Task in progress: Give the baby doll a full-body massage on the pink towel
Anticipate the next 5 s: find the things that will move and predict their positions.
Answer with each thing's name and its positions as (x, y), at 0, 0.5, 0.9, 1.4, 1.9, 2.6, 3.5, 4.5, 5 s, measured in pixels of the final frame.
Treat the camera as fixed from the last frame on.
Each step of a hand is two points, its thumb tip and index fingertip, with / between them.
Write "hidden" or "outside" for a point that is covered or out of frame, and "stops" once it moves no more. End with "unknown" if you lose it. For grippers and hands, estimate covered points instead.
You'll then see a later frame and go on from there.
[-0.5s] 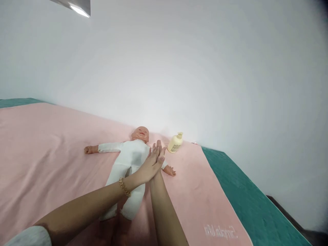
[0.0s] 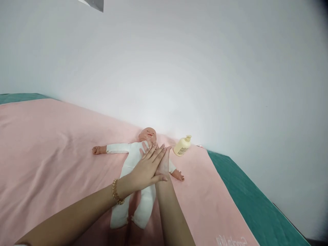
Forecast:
left hand: (168, 179)/(167, 148) (144, 162)/(151, 151) (145, 167)/(152, 156) (147, 166)/(154, 158) (138, 150)/(140, 144) (136, 150)/(141, 145) (141, 152)/(145, 146) (136, 149)/(139, 144) (145, 160)/(148, 167)

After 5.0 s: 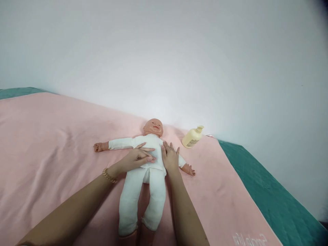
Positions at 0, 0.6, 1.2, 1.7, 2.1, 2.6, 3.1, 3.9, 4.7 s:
left hand: (152, 157)/(155, 164) (143, 145)/(144, 138) (137, 143)/(138, 137) (138, 143)/(139, 137) (138, 143)/(139, 138) (138, 143)/(140, 137) (129, 138)/(126, 128) (101, 139)/(99, 135) (136, 143)/(139, 137)
right hand: (162, 146)/(161, 142) (163, 147)/(162, 143) (155, 159)/(148, 159) (150, 159)/(145, 150) (153, 151)/(156, 142) (154, 151)/(157, 142) (168, 149)/(171, 140) (192, 170)/(194, 165) (179, 151)/(183, 143)

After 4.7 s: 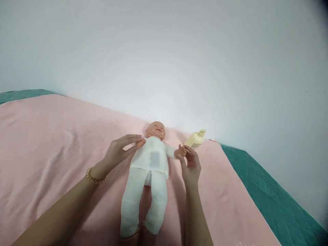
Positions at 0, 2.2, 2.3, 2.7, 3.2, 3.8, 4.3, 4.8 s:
left hand: (139, 146)/(142, 139) (105, 144)/(103, 146) (107, 141)/(107, 142) (126, 136)/(125, 126) (148, 159)/(157, 148) (143, 156)/(145, 136) (110, 138)/(110, 132) (107, 147)/(101, 146)
right hand: (181, 155)/(186, 147) (196, 162)/(195, 161) (196, 159)/(198, 156) (181, 157)/(185, 148) (159, 168)/(154, 163) (175, 161)/(174, 152) (196, 157)/(195, 159) (190, 160)/(190, 166)

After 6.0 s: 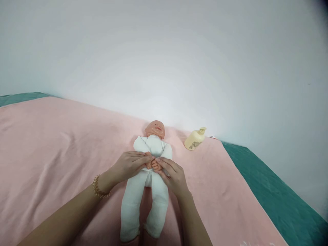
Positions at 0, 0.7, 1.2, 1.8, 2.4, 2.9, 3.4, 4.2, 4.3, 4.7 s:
left hand: (147, 161)/(154, 160) (130, 144)/(129, 135) (105, 143)/(102, 141) (104, 144)/(101, 141) (137, 149)/(139, 143) (146, 160)/(152, 157) (137, 149)/(135, 138) unknown
right hand: (159, 168)/(155, 160) (188, 154)/(194, 148) (194, 157)/(191, 164) (193, 154)/(200, 150) (171, 161)/(171, 153) (160, 167)/(153, 165) (178, 159)/(179, 151) (192, 158)/(192, 163) (191, 159)/(192, 164) (193, 156)/(194, 155)

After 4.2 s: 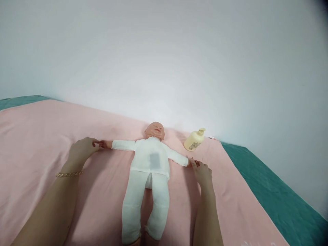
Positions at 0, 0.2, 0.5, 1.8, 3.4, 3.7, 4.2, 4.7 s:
right hand: (192, 159)/(193, 163) (192, 160)/(192, 165) (193, 156)/(194, 156) (159, 169)/(153, 164) (191, 158)/(192, 165) (196, 155)/(199, 158) (183, 159)/(185, 152) (159, 170)/(157, 163)

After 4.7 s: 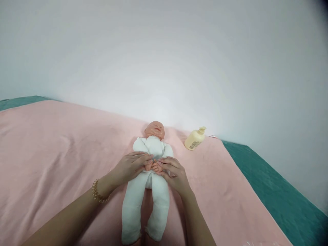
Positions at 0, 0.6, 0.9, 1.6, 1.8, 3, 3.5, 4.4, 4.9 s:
left hand: (146, 164)/(154, 159) (143, 162)/(147, 156) (124, 142)/(120, 132) (105, 149)/(103, 149) (103, 148)/(103, 145) (146, 163)/(153, 160) (145, 163)/(152, 159) (108, 139)/(108, 140) (107, 139)/(105, 145)
right hand: (159, 170)/(157, 164) (168, 164)/(169, 156) (194, 154)/(199, 150) (191, 160)/(191, 165) (193, 157)/(192, 161) (159, 169)/(153, 165) (162, 168)/(157, 162) (196, 155)/(195, 159) (191, 157)/(195, 162)

